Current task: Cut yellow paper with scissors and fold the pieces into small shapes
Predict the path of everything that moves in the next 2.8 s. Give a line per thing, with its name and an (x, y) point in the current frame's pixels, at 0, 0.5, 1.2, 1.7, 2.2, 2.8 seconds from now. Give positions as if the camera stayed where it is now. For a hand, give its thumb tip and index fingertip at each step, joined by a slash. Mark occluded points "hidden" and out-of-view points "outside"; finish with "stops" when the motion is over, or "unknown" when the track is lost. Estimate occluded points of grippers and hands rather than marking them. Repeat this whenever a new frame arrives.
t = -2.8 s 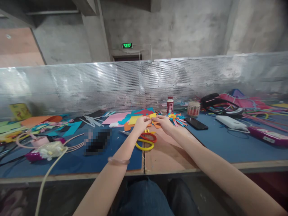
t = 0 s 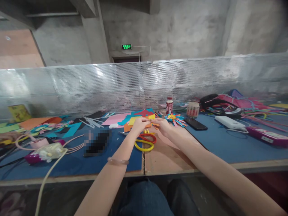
red and yellow scissors: (143, 142) (143, 142) (143, 142) (143, 142) (143, 142) (148, 137)
small yellow paper piece: (152, 118) (151, 118) (151, 118) (143, 113) (141, 111) (141, 110)
left hand: (152, 121)/(153, 121) (152, 121)/(151, 122) (148, 118)/(148, 118) (144, 114)/(143, 117) (142, 112)/(141, 115) (141, 112)/(140, 116)
right hand: (151, 121)/(150, 122) (152, 118)/(150, 119) (153, 121)/(152, 120) (147, 124)/(147, 127) (144, 135)/(145, 133) (150, 123)/(151, 124)

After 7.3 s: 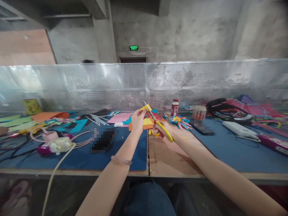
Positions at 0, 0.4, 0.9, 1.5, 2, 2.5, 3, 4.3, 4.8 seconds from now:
red and yellow scissors: hidden (159, 125) (159, 125) (159, 124) (159, 124) (159, 124) (159, 125) hidden (170, 128)

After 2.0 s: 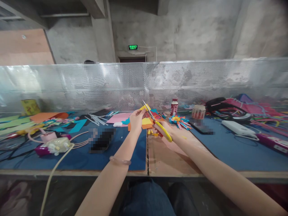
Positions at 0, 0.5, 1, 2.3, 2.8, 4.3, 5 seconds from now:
red and yellow scissors: (158, 124) (158, 124) (157, 124) hidden (169, 127) (177, 127) (177, 127)
small yellow paper piece: (144, 108) (144, 108) (144, 108) (142, 109) (143, 110) (152, 116) (152, 118)
left hand: (145, 109)/(144, 110) (145, 109)/(144, 110) (146, 109)/(145, 111) (145, 110)/(145, 111) (145, 110)/(144, 112) (152, 116)/(152, 117) (151, 116)/(152, 117)

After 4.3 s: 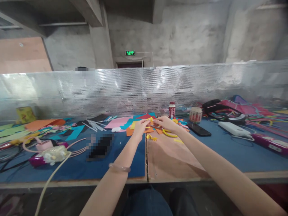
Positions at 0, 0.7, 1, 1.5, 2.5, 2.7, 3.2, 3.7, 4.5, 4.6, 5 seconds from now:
small yellow paper piece: (150, 120) (151, 122) (151, 122) (153, 125) (150, 134) (150, 128) (150, 127) (150, 125) (152, 126) stops
left hand: (151, 120)/(151, 121) (150, 120)/(151, 121) (151, 121)/(152, 122) (153, 124)/(155, 124) (152, 132)/(152, 134) (153, 126)/(154, 130) (152, 124)/(152, 125) (152, 122)/(152, 124) (152, 127)/(152, 125) (151, 127)/(152, 124) (149, 126)/(153, 125)
right hand: (154, 121)/(154, 126) (152, 125)/(153, 124) (154, 124)/(154, 125) (156, 126)/(157, 126) (156, 131)/(156, 132) (154, 128)/(153, 129) (152, 128)/(150, 126) (153, 125)/(152, 127) (154, 127)/(154, 126) stops

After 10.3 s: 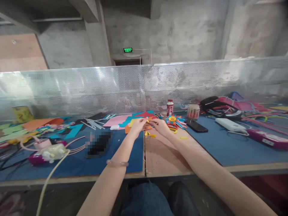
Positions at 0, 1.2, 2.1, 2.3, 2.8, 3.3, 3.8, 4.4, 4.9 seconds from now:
right hand: (150, 122)/(147, 123) (152, 120)/(151, 123) (153, 121)/(152, 119) (153, 122)/(152, 120) (153, 120)/(151, 121) (151, 122)/(150, 121) (151, 122)/(151, 121) (152, 121)/(150, 122) (151, 123)/(150, 124)

